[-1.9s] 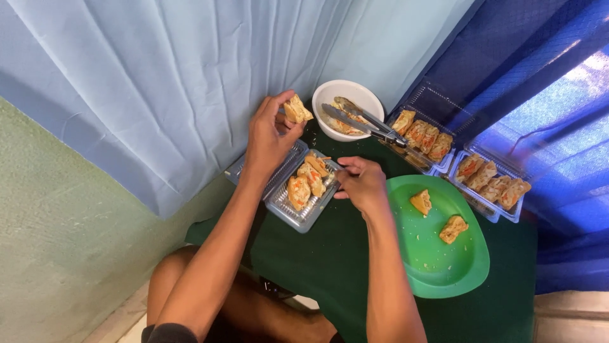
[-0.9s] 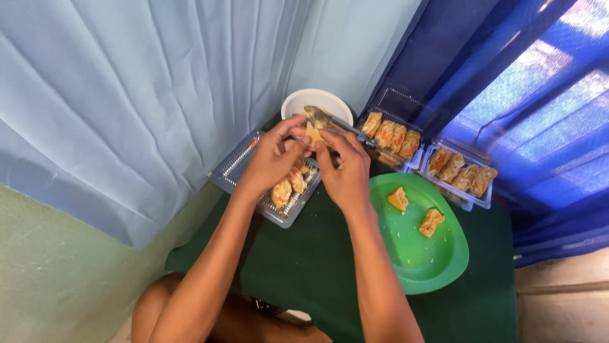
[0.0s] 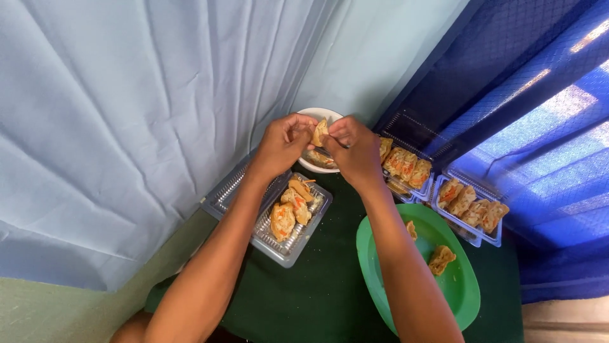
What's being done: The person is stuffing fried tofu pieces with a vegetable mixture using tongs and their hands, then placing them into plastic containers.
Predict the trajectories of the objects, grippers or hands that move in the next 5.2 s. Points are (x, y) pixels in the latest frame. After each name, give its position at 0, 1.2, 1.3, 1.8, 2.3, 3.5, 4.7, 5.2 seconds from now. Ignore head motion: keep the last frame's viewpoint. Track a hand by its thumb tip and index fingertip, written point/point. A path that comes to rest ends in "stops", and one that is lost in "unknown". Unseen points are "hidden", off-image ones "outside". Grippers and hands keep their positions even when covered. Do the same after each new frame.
fried tofu piece: (320, 132) (311, 125) (311, 124) (311, 124) (311, 125) stops
metal tongs: (324, 160) (336, 150) (342, 144) (348, 127) (372, 118) (390, 123) (383, 136) (392, 134)
left hand: (311, 132)/(318, 123) (303, 122)/(302, 115) (303, 122)/(302, 116) (305, 121)/(302, 116) (302, 120)/(300, 116) (304, 124)/(304, 118) (311, 136)/(308, 119) (311, 138)/(302, 109)
right hand: (324, 137)/(330, 131) (346, 161)/(346, 148) (352, 156)/(352, 138) (343, 124)/(355, 117) (372, 109)/(385, 105) (399, 115)/(407, 111) (378, 127)/(389, 124) (383, 128)/(397, 121)

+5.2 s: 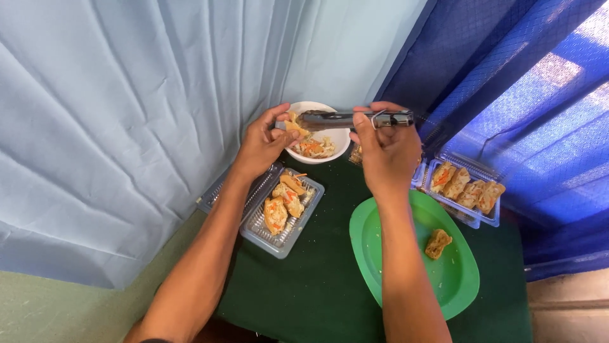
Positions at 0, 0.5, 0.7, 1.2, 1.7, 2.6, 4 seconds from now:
metal tongs: (354, 119) (354, 128) (339, 119) (349, 113) (346, 117) (370, 111) (363, 117)
right hand: (355, 115)/(370, 108) (347, 124)/(364, 116) (332, 113)/(348, 112) (348, 108)/(362, 101) (350, 110)/(359, 104) (385, 103)/(398, 99) (376, 109)/(386, 104)

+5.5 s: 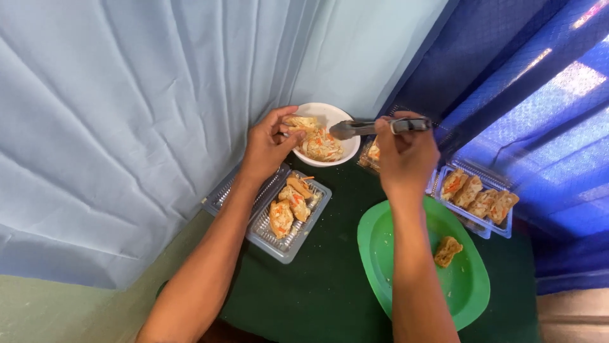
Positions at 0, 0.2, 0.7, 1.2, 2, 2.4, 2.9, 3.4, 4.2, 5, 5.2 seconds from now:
metal tongs: (378, 127) (361, 131) (383, 131) (370, 130) (381, 128) (374, 125) (371, 127) (377, 127) (402, 126) (406, 132) (406, 133)
left hand: (303, 135)/(294, 108) (304, 135)/(296, 108) (300, 136)/(293, 105) (296, 133)/(289, 101) (290, 133)/(284, 101) (298, 141)/(291, 104) (304, 142)/(296, 103) (305, 145)/(298, 105) (304, 142)/(296, 107) (309, 146)/(301, 120) (308, 145)/(300, 120)
right hand: (382, 121)/(397, 117) (360, 125)/(377, 122) (391, 124)/(402, 121) (372, 128)/(390, 118) (389, 123)/(403, 116) (392, 119)/(406, 113) (390, 120)/(400, 117) (390, 122)/(403, 115) (418, 121)/(431, 116) (416, 126)/(433, 117) (415, 126)/(432, 118)

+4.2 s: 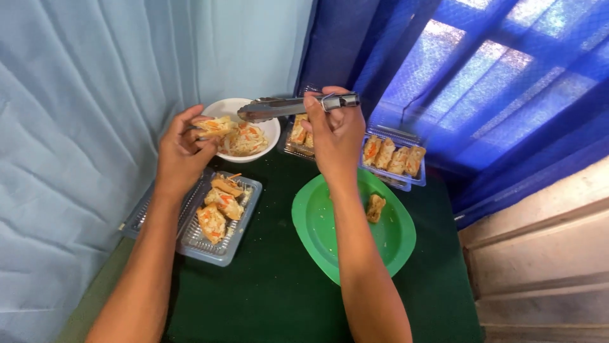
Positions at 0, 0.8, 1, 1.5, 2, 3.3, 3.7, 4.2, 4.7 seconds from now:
metal tongs: (297, 106) (303, 110) (303, 111) (295, 114) (289, 114) (271, 104) (273, 105) (275, 102) (281, 103)
left hand: (219, 141)/(201, 106) (224, 143)/(209, 119) (223, 142)/(209, 119) (215, 138)/(205, 120) (213, 137)/(199, 115) stops
right hand: (307, 98)/(322, 91) (309, 103)/(325, 92) (308, 103)/(324, 93) (299, 107)/(311, 98) (285, 108)/(306, 99) (279, 93)/(293, 85) (281, 93)/(293, 89) (287, 92)/(298, 85) (289, 94)/(303, 86)

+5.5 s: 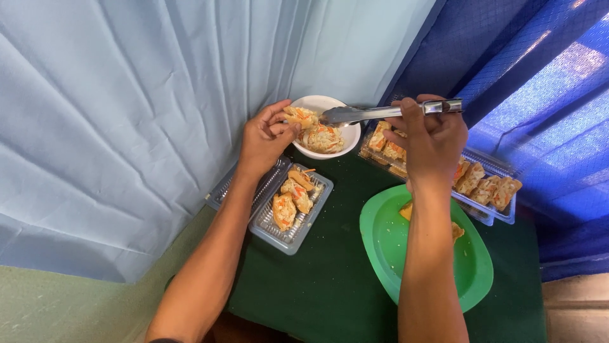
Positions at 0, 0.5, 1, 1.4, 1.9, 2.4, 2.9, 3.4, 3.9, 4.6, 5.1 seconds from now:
metal tongs: (388, 112) (380, 109) (373, 112) (376, 107) (361, 116) (363, 119) (377, 107) (378, 106) (367, 115) (351, 126) (351, 104)
left hand: (299, 127)/(289, 101) (303, 131)/(294, 103) (303, 133)/(294, 104) (303, 130)/(295, 102) (296, 125)/(286, 102) (296, 129)/(289, 104) (303, 134)/(296, 109) (303, 130)/(294, 104) (304, 136)/(299, 108) (297, 126)/(288, 102) (298, 127)/(289, 103)
right hand: (408, 100)/(417, 99) (401, 96)/(410, 96) (389, 101)/(398, 99) (394, 97)/(404, 95) (364, 108)/(378, 102) (369, 113)/(381, 108) (393, 96)/(406, 93) (400, 95)/(408, 95) (384, 103)/(387, 107) (348, 117)/(370, 115) (347, 96)/(368, 88)

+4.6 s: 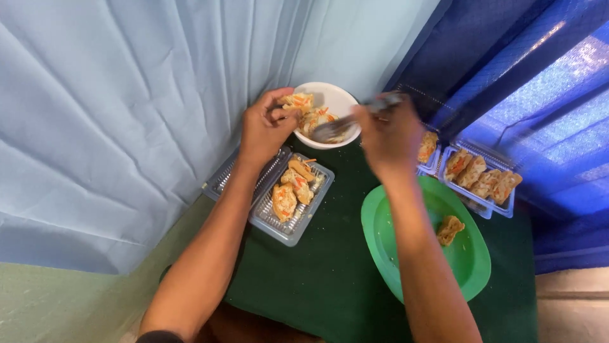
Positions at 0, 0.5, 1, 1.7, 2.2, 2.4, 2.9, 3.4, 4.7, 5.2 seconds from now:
fried tofu piece: (296, 102) (298, 103) (300, 104) (298, 105) (297, 107) (298, 109) (295, 103) (297, 103) (305, 111) (305, 112)
metal tongs: (356, 116) (358, 92) (359, 101) (379, 99) (373, 99) (375, 98) (366, 113) (372, 115) (390, 95) (386, 99)
right hand: (354, 106)/(376, 105) (354, 83)/(376, 76) (354, 96)/(371, 90) (387, 91)/(400, 88) (393, 89)/(403, 90) (398, 88)/(407, 86) (372, 104)/(393, 101) (369, 108)/(384, 105) (413, 85)/(424, 83) (400, 92)/(414, 87)

